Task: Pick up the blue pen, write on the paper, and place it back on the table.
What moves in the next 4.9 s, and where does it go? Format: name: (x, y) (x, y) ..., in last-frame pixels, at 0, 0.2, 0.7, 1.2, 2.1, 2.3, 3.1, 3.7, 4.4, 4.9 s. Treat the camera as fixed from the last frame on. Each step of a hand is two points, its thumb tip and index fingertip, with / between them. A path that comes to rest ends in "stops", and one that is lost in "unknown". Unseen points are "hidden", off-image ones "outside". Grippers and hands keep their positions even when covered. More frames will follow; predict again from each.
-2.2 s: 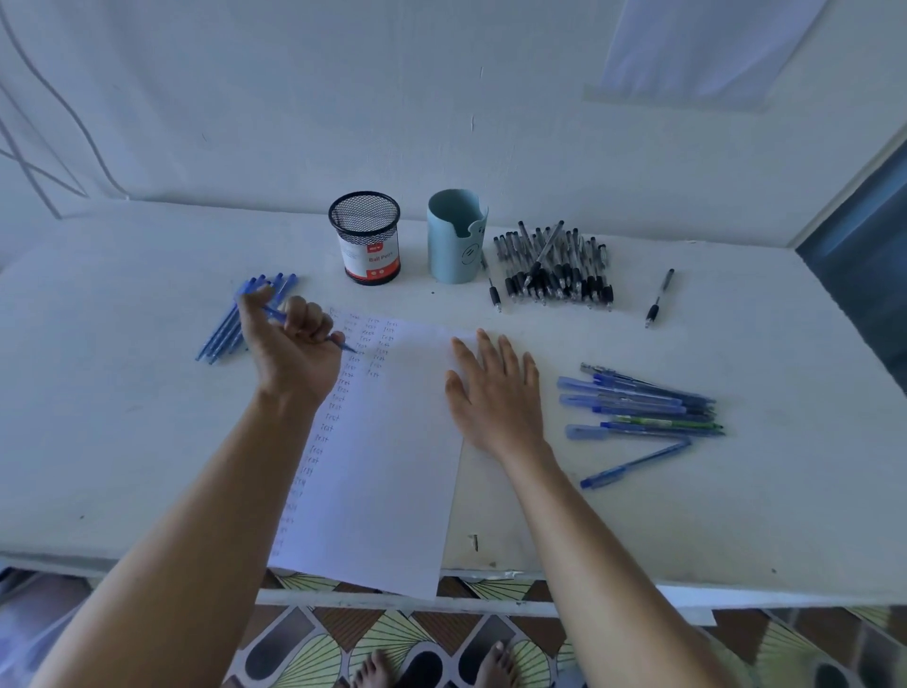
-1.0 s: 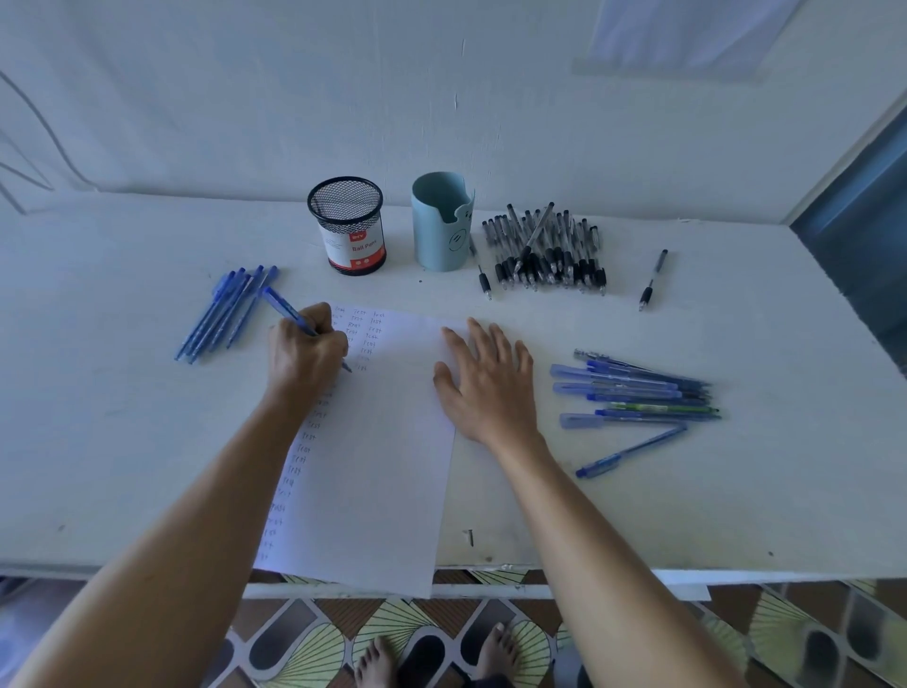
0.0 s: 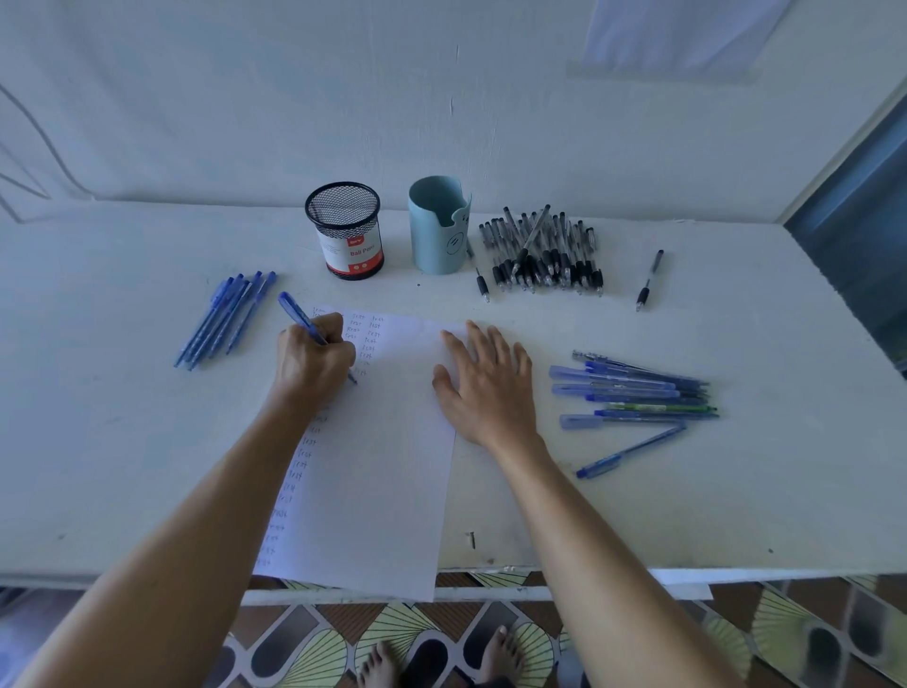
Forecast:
blue retractable pen: (312, 331) (314, 333) (278, 324) (255, 278) (249, 313) stops
clear gray pen: (624, 365) (624, 365) (624, 365) (624, 365) (624, 365) (624, 365) (537, 330) (447, 294) (382, 306) (303, 327)
clear pen cap: hidden hidden hidden hidden hidden hidden hidden hidden (427, 351) (474, 352)
left hand: (336, 364)/(323, 352) (340, 363)/(325, 351) (302, 308)/(293, 306) (262, 275)/(278, 298) (365, 353)/(360, 317) (373, 359)/(374, 317) (377, 364)/(375, 326) (358, 347)/(366, 331) (400, 320)/(402, 319) (340, 313)/(327, 319)
right hand: (441, 367)/(449, 329) (441, 366)/(449, 328) (441, 366)/(449, 329) (445, 361)/(440, 325) (445, 363)/(438, 330) (444, 364)/(437, 331) (587, 346)/(573, 349) (453, 279)/(458, 267) (423, 353)/(411, 343) (490, 366)/(479, 343)

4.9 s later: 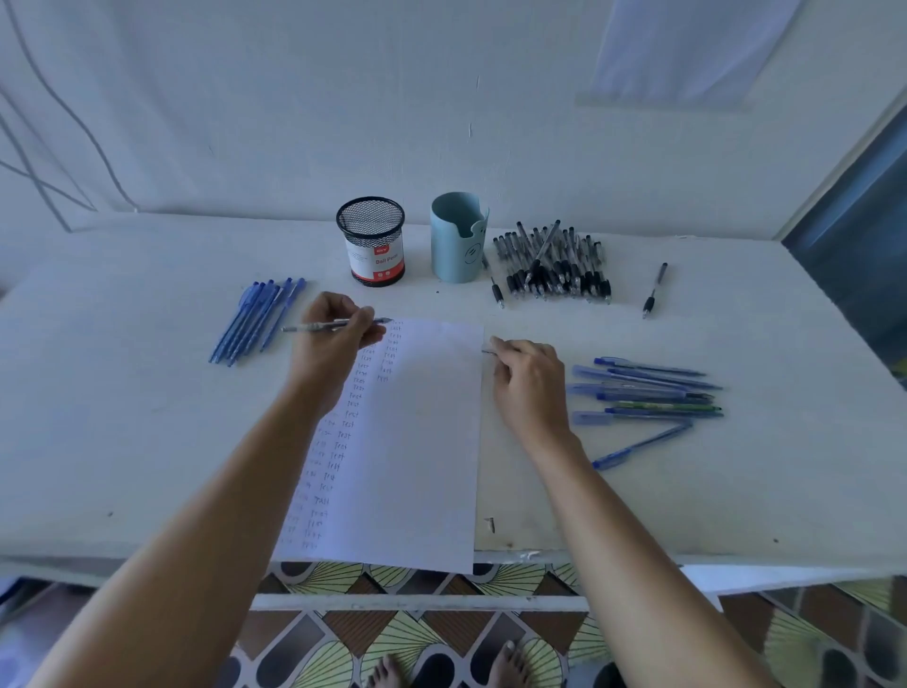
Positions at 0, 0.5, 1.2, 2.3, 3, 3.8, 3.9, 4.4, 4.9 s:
clear gray pen: (336, 325) (330, 346) (335, 343) (334, 344) (356, 327) (386, 329) (387, 333) (287, 309) (222, 315)
clear pen cap: (492, 352) (494, 354) (498, 357) (498, 357) (498, 357) (452, 344) (441, 348) (319, 290) hidden
left hand: (368, 313)/(357, 319) (360, 363)/(342, 363) (355, 368)/(343, 358) (354, 365)/(343, 360) (364, 326)/(379, 317) (376, 325)/(398, 330) (382, 327)/(401, 334) (280, 304)/(302, 303) (210, 335)/(215, 325)
right hand: (506, 366)/(495, 345) (431, 401)/(434, 360) (420, 408)/(427, 361) (419, 409)/(427, 359) (493, 367)/(506, 342) (457, 347)/(453, 342) (448, 352)/(443, 345) (395, 352)/(405, 299) (389, 367)/(403, 337)

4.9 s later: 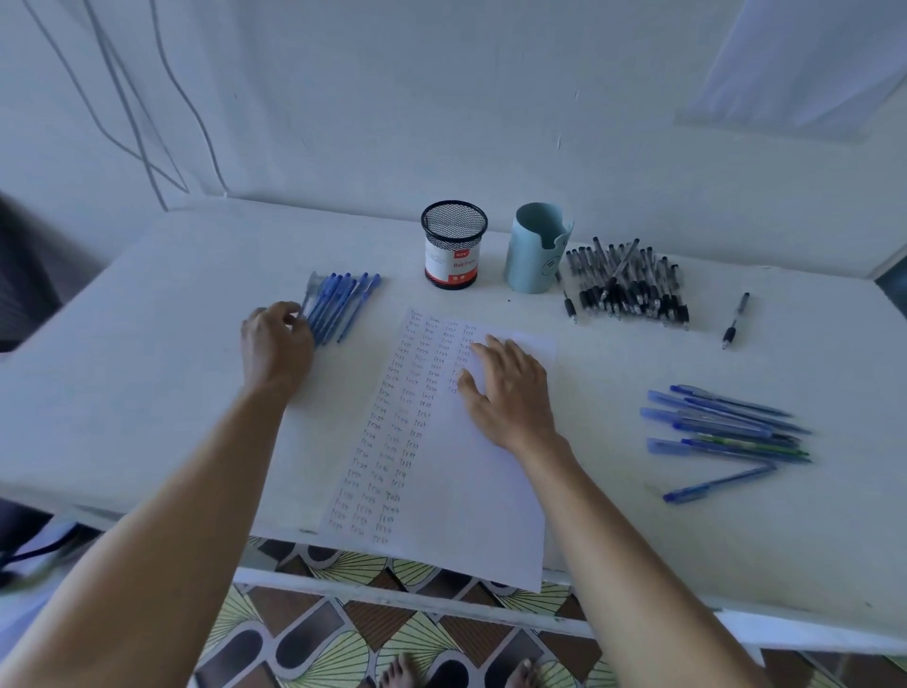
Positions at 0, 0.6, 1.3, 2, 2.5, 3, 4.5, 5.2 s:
blue retractable pen: (728, 401) (728, 401) (739, 405) (513, 407) (495, 410) (490, 378) (418, 346) (426, 350)
left hand: (292, 322)/(296, 312) (465, 363)/(464, 333) (480, 372)/(475, 338) (460, 371)/(469, 346) (491, 363)/(464, 376) (497, 355)/(488, 366) (429, 374)/(421, 366) (429, 377)/(424, 366)
right hand: (464, 371)/(475, 343) (515, 365)/(496, 343) (707, 391)/(684, 383) (507, 365)/(510, 352) (534, 375)/(543, 339) stops

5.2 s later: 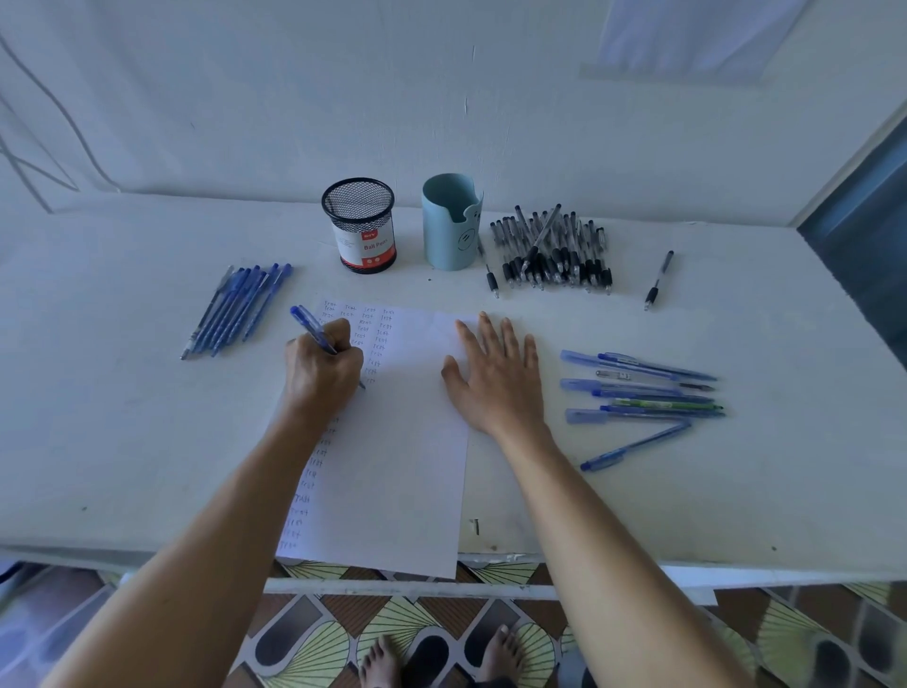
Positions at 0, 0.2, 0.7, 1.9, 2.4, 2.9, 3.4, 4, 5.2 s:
blue retractable pen: (325, 342) (325, 343) (325, 342) (201, 296) (199, 321) stops
blue retractable pen: (658, 367) (658, 367) (658, 367) (658, 367) (658, 367) (658, 367) (643, 366) (438, 394) (315, 308)
left hand: (340, 369)/(328, 358) (342, 369)/(327, 361) (344, 368)/(328, 359) (234, 285)/(189, 294) (407, 343)/(396, 309) (415, 354)/(398, 317) (416, 354)/(398, 316) (381, 338)/(390, 328) (274, 264)/(318, 292)
right hand: (453, 357)/(464, 316) (453, 357)/(464, 316) (451, 357)/(464, 316) (451, 356)/(464, 315) (450, 357)/(463, 316) (502, 340)/(490, 327) (625, 347)/(610, 350) (432, 355)/(435, 346) (448, 363)/(470, 325)

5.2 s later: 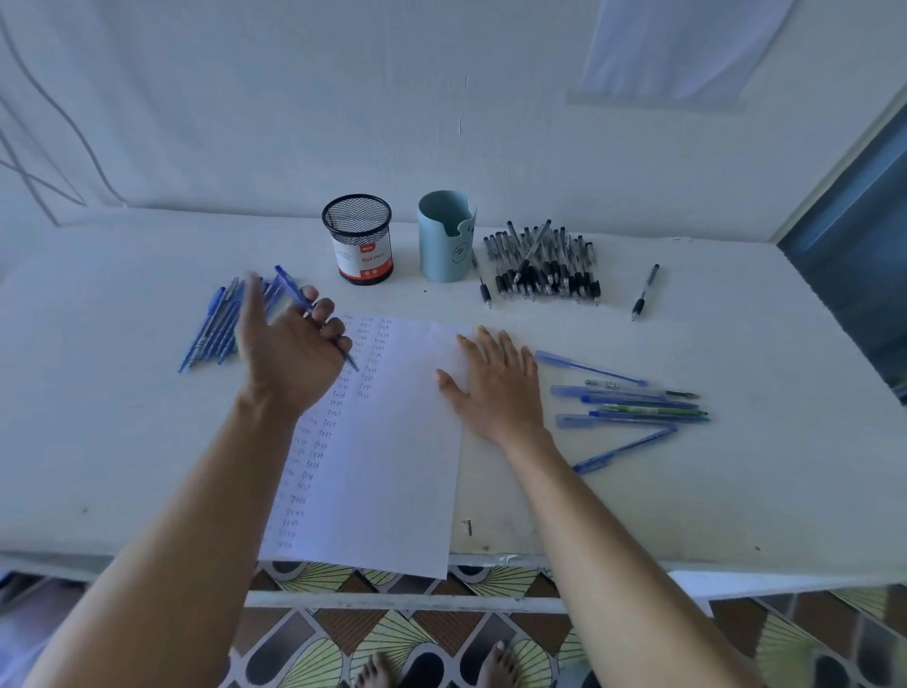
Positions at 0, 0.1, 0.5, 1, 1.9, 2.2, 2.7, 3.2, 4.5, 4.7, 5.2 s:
blue retractable pen: (315, 315) (309, 319) (297, 342) (304, 362) (311, 358) (314, 360) (296, 358) (288, 338) (190, 331) stops
translucent blue pen cap: (551, 359) (551, 359) (551, 359) (551, 359) (551, 359) (551, 359) (551, 359) (551, 359) (551, 359) (551, 359) (539, 341)
left hand: (277, 274)/(318, 300) (258, 277)/(298, 323) (295, 300)/(342, 304) (345, 373)/(328, 376) (334, 382)/(315, 376) (338, 383)/(316, 375) (334, 376)/(313, 375) (284, 296)/(308, 322) (404, 356)/(395, 319) stops
right hand: (443, 370)/(464, 333) (443, 370)/(464, 333) (441, 370)/(464, 333) (440, 371)/(464, 334) (441, 371)/(465, 334) (440, 372)/(465, 334) (440, 372)/(464, 334) (439, 372)/(465, 334) (440, 373)/(462, 336) (473, 354)/(470, 337) (545, 340)/(535, 330)

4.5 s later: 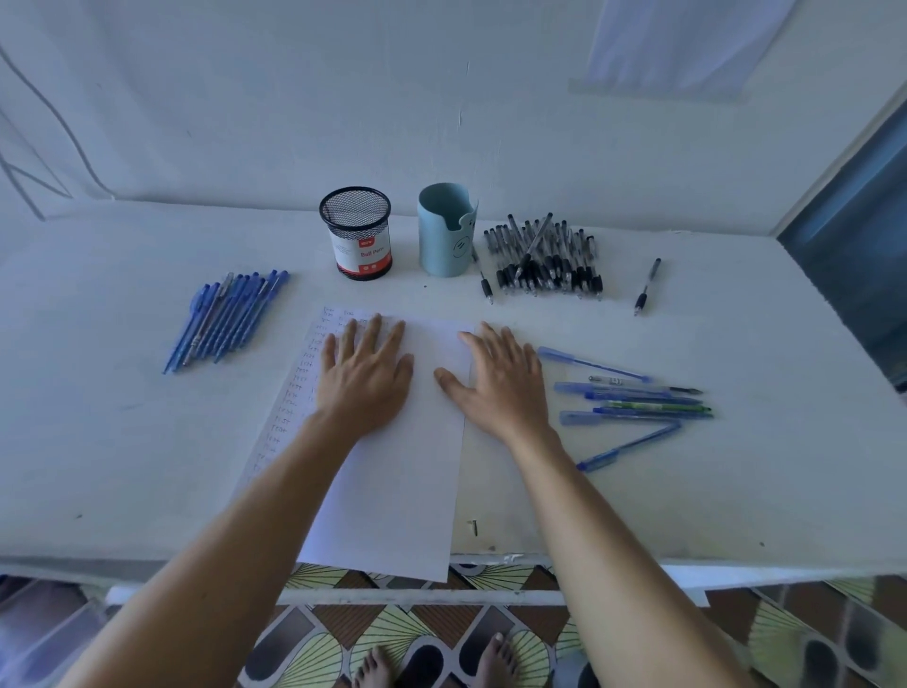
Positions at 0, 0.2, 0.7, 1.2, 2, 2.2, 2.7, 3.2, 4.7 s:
translucent blue stick pen: (594, 365) (594, 365) (586, 358) (420, 397) (420, 390) (370, 338) (359, 330) (350, 344) (315, 367)
translucent blue pen cap: (554, 355) (554, 355) (544, 338) (430, 346) (401, 316) (394, 307) (403, 348) (387, 355) (442, 366)
left hand: (405, 353)/(395, 315) (406, 354)/(396, 318) (405, 355)/(394, 320) (373, 356)/(380, 326) (389, 381)/(398, 373) (368, 348)/(368, 346) (384, 325)/(388, 344) (366, 325)/(374, 352) (336, 388)/(319, 382)
right hand: (443, 371)/(464, 332) (476, 351)/(472, 334) (549, 337)/(538, 326) (428, 342)/(432, 337) (461, 352)/(464, 319) (467, 346)/(471, 312) (400, 350)/(415, 368) (393, 356)/(413, 374) (441, 389)/(480, 327)

